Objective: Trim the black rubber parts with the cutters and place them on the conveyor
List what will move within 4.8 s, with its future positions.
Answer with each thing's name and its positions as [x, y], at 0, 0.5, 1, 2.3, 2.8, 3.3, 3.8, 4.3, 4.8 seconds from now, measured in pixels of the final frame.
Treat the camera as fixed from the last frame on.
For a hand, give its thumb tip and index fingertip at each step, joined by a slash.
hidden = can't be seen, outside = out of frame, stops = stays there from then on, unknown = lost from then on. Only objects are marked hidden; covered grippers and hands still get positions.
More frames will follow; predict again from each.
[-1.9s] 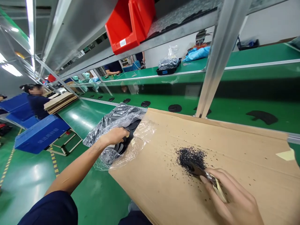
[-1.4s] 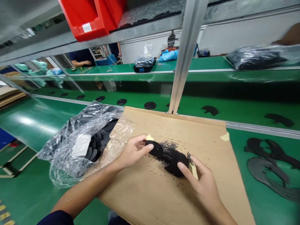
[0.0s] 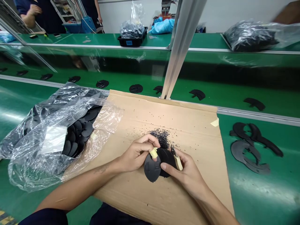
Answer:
yellow-handled cutters: [177, 159] [174, 160] [178, 156] [226, 179] outside [179, 173] [175, 149] [174, 152] [175, 155]
black oval rubber disc: [152, 167] [151, 166] [152, 171] hidden hidden [144, 160] [144, 139] [149, 147] [152, 148]
curved black rubber part with stem: [166, 162] [162, 164] [166, 158] [201, 162] outside [161, 168] [160, 146] [160, 150] [163, 150]
left hand: [153, 147]/[155, 160] [151, 144]/[156, 150] [158, 135]/[160, 140] outside outside [151, 161]/[148, 144] [147, 138]/[146, 125] [148, 143]/[147, 131] [151, 148]/[147, 146]
right hand: [160, 161]/[160, 155] [158, 164]/[156, 154] [163, 156]/[162, 148] [200, 176]/[199, 150] outside/[201, 201] [164, 168]/[159, 150] [160, 146]/[158, 134] [158, 148]/[156, 139] [159, 149]/[157, 142]

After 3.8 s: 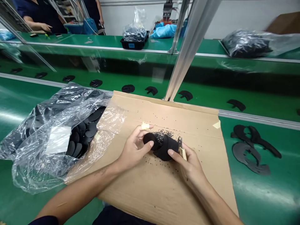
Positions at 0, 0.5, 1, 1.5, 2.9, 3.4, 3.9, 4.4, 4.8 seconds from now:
yellow-handled cutters: [182, 151] [180, 154] [181, 157] [182, 158] [178, 169] [177, 168] [180, 169] [177, 171] [185, 163]
black oval rubber disc: [150, 141] [156, 149] [158, 149] [159, 149] [157, 157] [157, 161] [155, 161] [153, 171] [154, 156]
curved black rubber part with stem: [166, 148] [167, 151] [169, 152] [169, 152] [163, 158] [163, 161] [161, 161] [157, 169] [159, 156]
left hand: [154, 140]/[152, 127] [154, 144]/[153, 133] [157, 149]/[153, 148] [158, 148]/[157, 138] [163, 160]/[165, 147] [163, 162]/[165, 151] [163, 165]/[166, 154] [163, 164]/[160, 165] [162, 161]/[163, 152]
right hand: [167, 148]/[164, 136] [165, 150]/[161, 141] [166, 151]/[163, 144] [166, 152]/[165, 149] [171, 160]/[164, 158] [169, 162]/[164, 161] [169, 162]/[166, 161] [167, 165]/[163, 165] [173, 157]/[169, 151]

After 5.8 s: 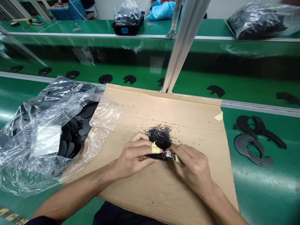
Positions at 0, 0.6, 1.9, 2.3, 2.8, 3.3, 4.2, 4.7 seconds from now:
yellow-handled cutters: [172, 156] [182, 160] [171, 158] [172, 158] [175, 150] [176, 149] [196, 135] [198, 134]
black oval rubber disc: [156, 157] [152, 150] [159, 160] [160, 159] [159, 156] [149, 81] [143, 74] [143, 74]
curved black rubber part with stem: [161, 157] [158, 151] [164, 160] [164, 160] [164, 156] [151, 81] [144, 73] [144, 73]
curved black rubber part with stem: [130, 79] [130, 79] [130, 79] [130, 79] [130, 79] [130, 79] [131, 69] [138, 109]
left hand: [159, 158]/[163, 151] [154, 153]/[154, 144] [157, 156]/[164, 152] [157, 157]/[163, 152] [156, 154]/[165, 148] [143, 83]/[144, 88] [126, 72]/[125, 71] [138, 90]/[136, 91]
right hand: [174, 150]/[169, 150] [172, 153]/[167, 151] [176, 149]/[168, 148] [175, 152]/[167, 153] [184, 147]/[173, 140] [187, 147]/[173, 141] [200, 133]/[198, 133] [208, 131]/[201, 133]

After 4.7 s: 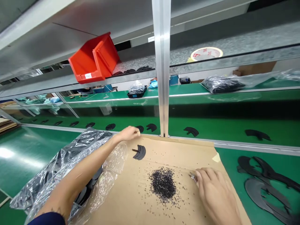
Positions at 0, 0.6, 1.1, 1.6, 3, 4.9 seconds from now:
curved black rubber part with stem: [151, 128] [151, 128] [145, 141] [170, 149] stops
curved black rubber part with stem: [191, 131] [191, 131] [189, 133] [199, 132] [191, 152] [191, 152]
left hand: [139, 136]/[137, 137] [148, 128]/[147, 125] [141, 139]/[143, 140] [168, 154]/[169, 154] outside unknown
right hand: [197, 172]/[196, 176] [210, 166]/[208, 170] [188, 136]/[188, 131] [196, 132]/[195, 132] unknown

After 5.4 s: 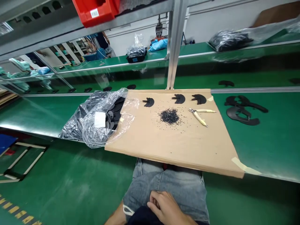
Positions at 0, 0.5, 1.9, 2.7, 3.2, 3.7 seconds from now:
small glossy black case: hidden hidden [150, 178] [147, 175] [144, 178] [149, 177]
right hand: [150, 199]/[151, 205] [151, 194]/[152, 201] [150, 179]/[148, 172] [149, 175]/[146, 171] unknown

